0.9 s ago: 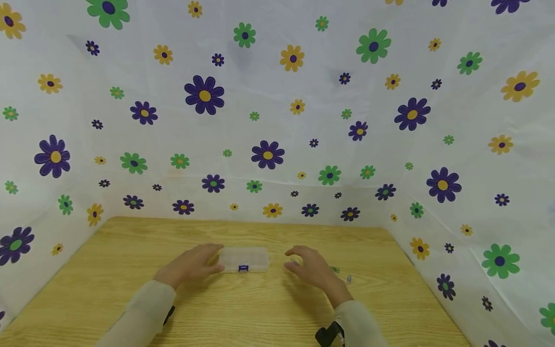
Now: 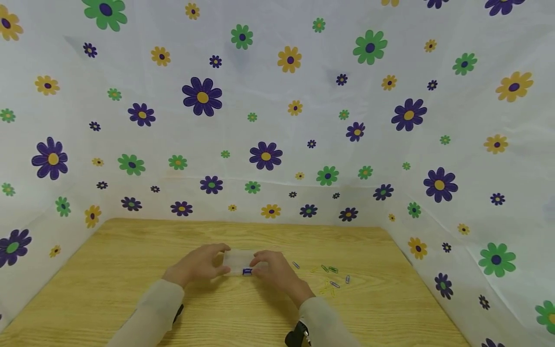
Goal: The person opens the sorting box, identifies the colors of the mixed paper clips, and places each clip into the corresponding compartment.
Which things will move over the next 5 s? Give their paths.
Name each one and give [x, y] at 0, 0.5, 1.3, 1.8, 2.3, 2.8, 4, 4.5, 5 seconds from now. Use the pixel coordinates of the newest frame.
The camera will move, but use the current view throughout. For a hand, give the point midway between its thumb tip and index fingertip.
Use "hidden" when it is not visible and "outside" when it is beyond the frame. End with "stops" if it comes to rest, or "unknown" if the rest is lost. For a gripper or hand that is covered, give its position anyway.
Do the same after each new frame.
right hand: [254, 266] [255, 266] [253, 267] [253, 266] [253, 265] [253, 265] [259, 261] [263, 252] [266, 242]

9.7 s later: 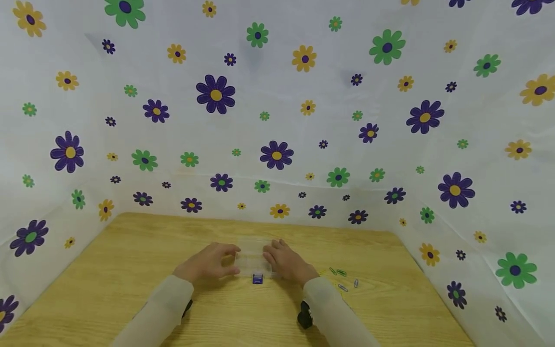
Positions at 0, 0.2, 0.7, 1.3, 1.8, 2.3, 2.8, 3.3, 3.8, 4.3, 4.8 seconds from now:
blue paper clip: hidden hidden hidden hidden [304, 265] [304, 267] [304, 265] [302, 266] [301, 265] [292, 255] [283, 253]
right hand: [266, 251] [266, 250] [266, 251] [277, 241] [300, 250] [308, 263] [308, 265] [307, 264] [305, 263] [298, 254] [288, 251]

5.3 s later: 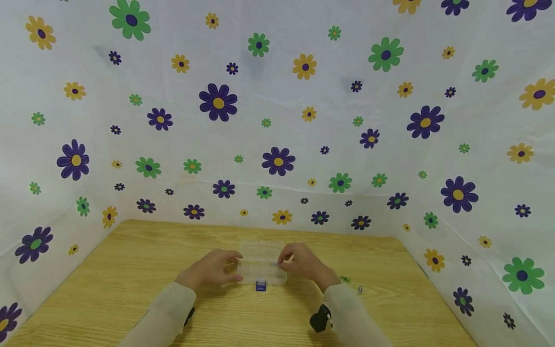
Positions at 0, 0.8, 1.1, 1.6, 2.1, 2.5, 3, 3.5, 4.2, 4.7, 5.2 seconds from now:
blue paper clip: [275, 264] [268, 275] stops
blue paper clip: hidden hidden hidden [346, 294] [346, 294] [346, 294] [345, 294] [346, 294] [346, 291] [339, 281] [326, 275]
right hand: [280, 262] [276, 262] [285, 256] [315, 264] [336, 277] [343, 288] [344, 292] [347, 292] [347, 291] [342, 281] [329, 274]

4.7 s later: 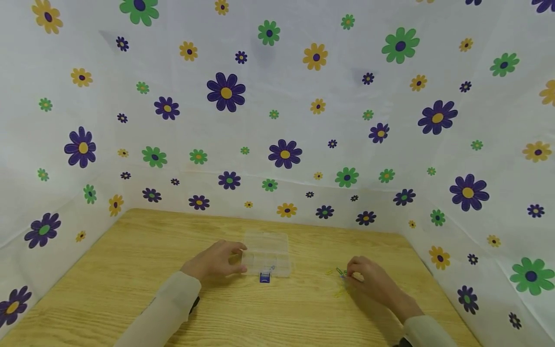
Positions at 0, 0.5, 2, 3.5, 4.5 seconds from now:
blue paper clip: [343, 276] [330, 269] [294, 259] [274, 265] [271, 269]
right hand: [346, 276] [333, 268] [298, 258] [280, 264] [286, 264]

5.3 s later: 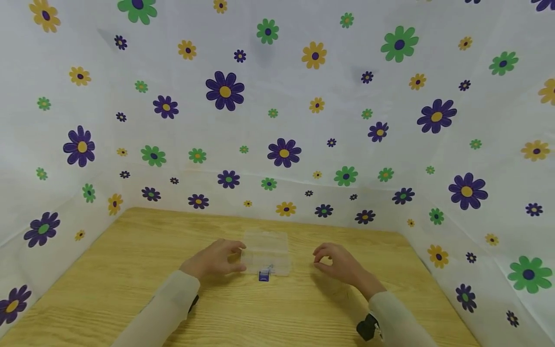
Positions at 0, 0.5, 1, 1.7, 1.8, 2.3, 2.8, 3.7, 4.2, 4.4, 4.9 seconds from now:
blue paper clip: [363, 283] [363, 283] [363, 283] [363, 283] [362, 283] [362, 284] [361, 284] [356, 284] [343, 267] [336, 264] [330, 263]
right hand: [315, 262] [339, 266] [358, 273] [362, 278] [362, 279] [361, 280] [358, 280] [357, 280] [344, 268] [340, 266] [333, 265]

